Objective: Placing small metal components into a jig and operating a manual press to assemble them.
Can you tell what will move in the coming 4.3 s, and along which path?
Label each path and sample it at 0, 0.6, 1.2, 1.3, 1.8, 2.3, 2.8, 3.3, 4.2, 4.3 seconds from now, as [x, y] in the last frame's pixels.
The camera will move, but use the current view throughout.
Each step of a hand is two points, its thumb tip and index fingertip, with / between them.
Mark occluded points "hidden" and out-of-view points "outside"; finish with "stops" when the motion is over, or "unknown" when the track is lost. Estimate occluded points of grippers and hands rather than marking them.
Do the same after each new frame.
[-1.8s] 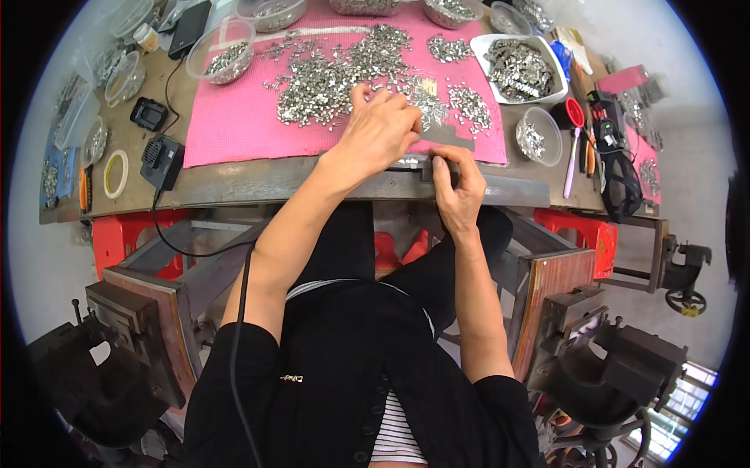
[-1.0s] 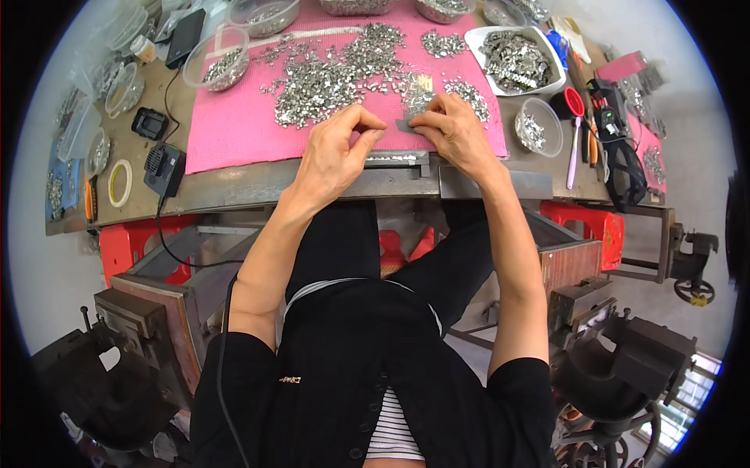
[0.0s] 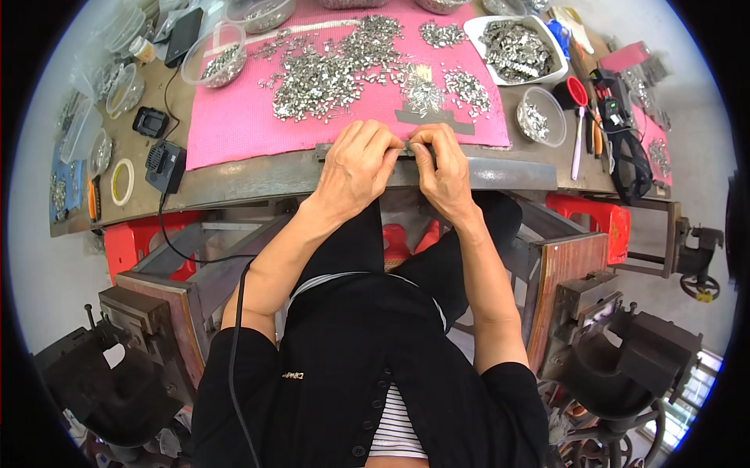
hinged steel jig: [401, 153] [396, 149] [384, 151] [382, 151] [375, 150] [361, 149] [322, 154] stops
left hand: [392, 151]/[391, 144] [392, 159]/[391, 145] [386, 160]/[387, 132] [386, 160]/[388, 131] [388, 157]/[387, 128] [388, 157]/[387, 126] [333, 119]/[327, 112] [341, 120]/[336, 115] [353, 128]/[353, 125] [351, 127]/[351, 123]
right hand: [415, 144]/[419, 141] [409, 151]/[411, 145] [402, 100]/[399, 91] [404, 100]/[400, 93] [411, 146]/[413, 141] [408, 150]/[406, 142] [381, 121]/[376, 113] [353, 111]/[356, 105] [369, 118]/[368, 112] [370, 120]/[372, 113]

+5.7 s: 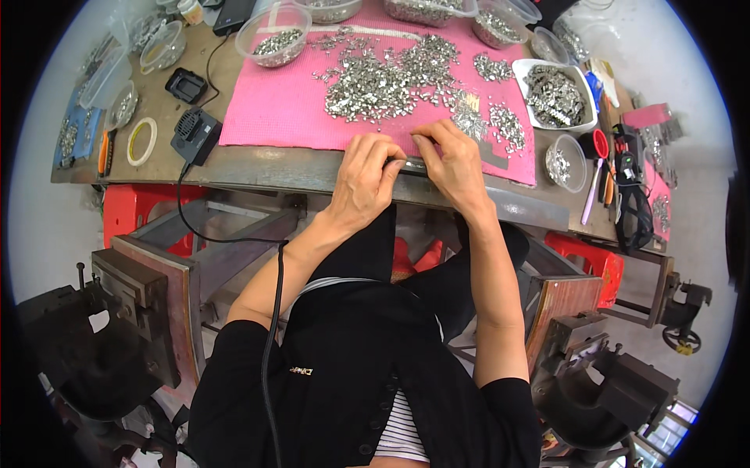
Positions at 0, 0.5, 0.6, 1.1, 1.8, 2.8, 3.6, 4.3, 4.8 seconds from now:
hinged steel jig: [410, 167] [410, 167] [410, 167] [410, 167] [410, 167] [410, 167] [410, 167] [424, 171] [430, 171]
left hand: [398, 161]/[397, 154] [401, 165]/[399, 158] [399, 166]/[398, 158] [374, 117]/[374, 107] [368, 116]/[365, 114] [354, 122]/[354, 115] [350, 133]/[349, 126] [408, 160]/[409, 154] [413, 163]/[412, 156]
right hand: [419, 136]/[417, 130] [394, 110]/[400, 106] [402, 114]/[409, 113] [421, 134]/[424, 128] [419, 163]/[424, 158] [388, 118]/[387, 113] [387, 123]/[395, 118] [427, 165]/[431, 160] [437, 164]/[440, 157]

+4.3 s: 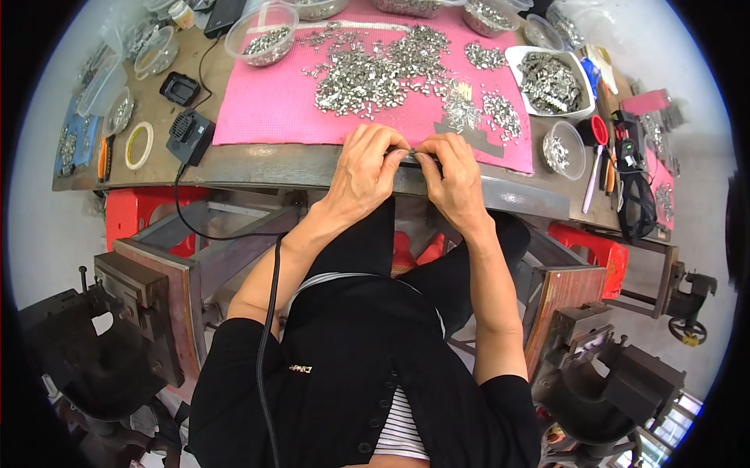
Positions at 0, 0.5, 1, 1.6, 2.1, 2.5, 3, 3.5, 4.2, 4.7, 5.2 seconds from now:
hinged steel jig: [409, 159] [417, 159] [421, 161] [403, 156] [403, 156] [403, 156] [403, 156] [403, 156] [399, 156] [407, 159] [433, 160]
left hand: [399, 151]/[400, 146] [405, 154]/[404, 147] [405, 159]/[405, 151] [360, 113]/[354, 109] [361, 114]/[356, 109] [359, 113]/[354, 110] [355, 111]/[354, 109] [339, 110]/[339, 105] [351, 130]/[353, 127] [364, 133]/[364, 128] [415, 153]/[416, 147]
right hand: [419, 156]/[423, 151] [429, 155]/[433, 148] [442, 152]/[443, 147] [436, 124]/[438, 118] [379, 61]/[379, 56] [399, 81]/[399, 77] [417, 127]/[426, 121] [430, 151]/[434, 148] [423, 157]/[427, 152] [460, 154]/[461, 145] [464, 150]/[464, 144]

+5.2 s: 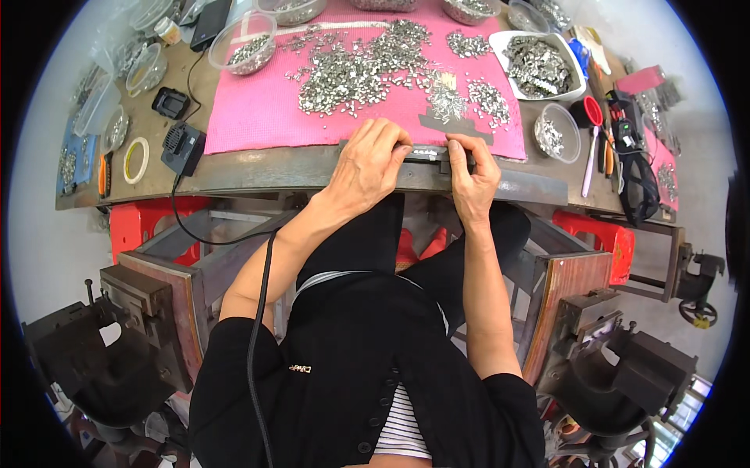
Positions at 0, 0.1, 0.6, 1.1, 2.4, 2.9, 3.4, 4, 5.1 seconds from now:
hinged steel jig: [417, 154] [416, 155] [420, 156] [429, 168] [595, 329] stops
black press handwheel: [605, 438] [605, 438] [605, 438] [605, 438] [605, 438] [607, 455] [603, 455] [603, 453] [593, 457]
silver metal link band: [423, 152] [423, 152] [424, 153] [431, 166] [592, 326] [595, 329] [588, 328] hidden hidden
left hand: [402, 149]/[401, 142] [402, 151]/[401, 143] [403, 164]/[407, 147] [375, 155]/[374, 133] [577, 339]/[598, 313] [566, 337]/[582, 327] [560, 347]/[593, 315] [565, 349]/[596, 321] [571, 342]/[597, 318]
right hand: [452, 141]/[451, 135] [451, 142]/[451, 136] [446, 143]/[447, 134] [456, 198]/[473, 166] outside outside outside outside outside

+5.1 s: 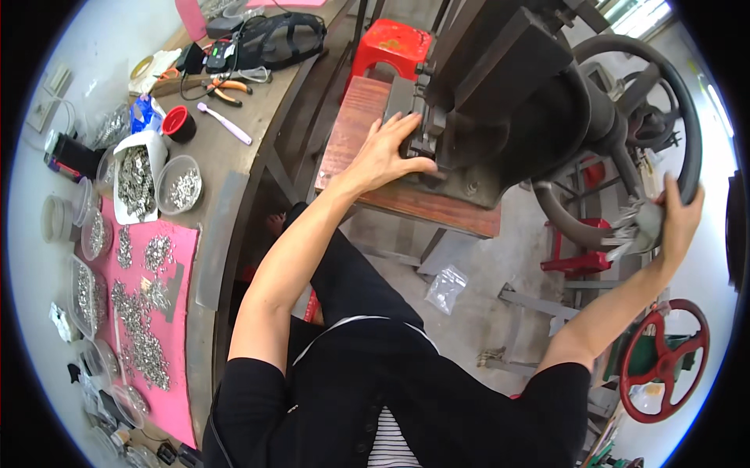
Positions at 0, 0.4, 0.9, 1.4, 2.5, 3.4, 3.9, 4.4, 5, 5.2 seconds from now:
hinged steel jig: [421, 129] [419, 134] [383, 167] [216, 323] [192, 351] [190, 353] [190, 366] stops
black press handwheel: [616, 131] [615, 140] [585, 190] stops
silver metal link band: hidden hidden [391, 163] [216, 314] hidden [142, 258] hidden hidden hidden hidden
left hand: [428, 165]/[413, 117] [416, 118]/[421, 91] [377, 179]/[368, 158] [225, 330]/[208, 326] [201, 408]/[192, 397] [198, 352]/[178, 353] [169, 268]/[165, 271] [168, 266]/[165, 266] [168, 267]/[166, 269] [174, 264]/[170, 266]
right hand: [668, 170]/[679, 172] [686, 96]/[694, 86] [504, 149]/[506, 112] [230, 277]/[209, 285] [207, 312]/[182, 301] [148, 249]/[140, 246] [185, 247]/[186, 240] [189, 251]/[184, 249] stops

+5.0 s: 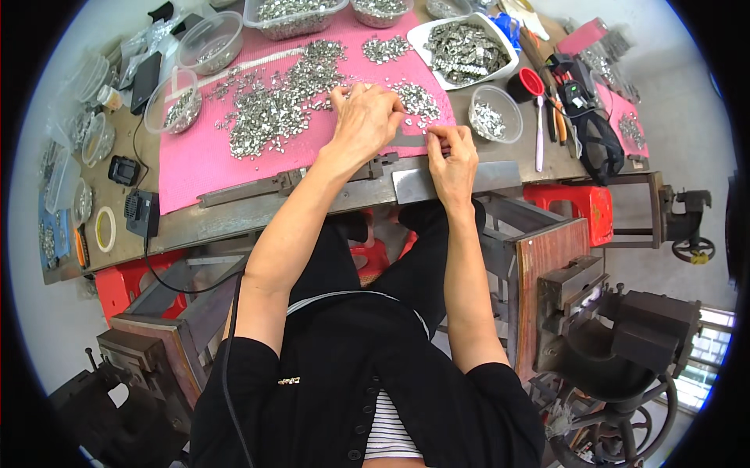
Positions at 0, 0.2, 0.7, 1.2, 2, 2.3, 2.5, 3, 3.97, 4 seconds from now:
left hand: [400, 114]/[395, 110] [405, 120]/[400, 115] [404, 120]/[399, 114] [399, 120]/[396, 115] [348, 166]/[346, 158] [348, 168]/[345, 162] [349, 168]/[346, 162] [351, 159]/[344, 150] [327, 167]/[325, 160] [324, 167]/[323, 160]
right hand: [428, 136]/[431, 131] [428, 135]/[431, 132] [422, 134]/[427, 131] [422, 134]/[429, 132] [368, 167]/[365, 159] [378, 161]/[375, 152] [419, 128]/[415, 119] [416, 124]/[418, 118] [358, 163]/[357, 152] [356, 164]/[356, 153]

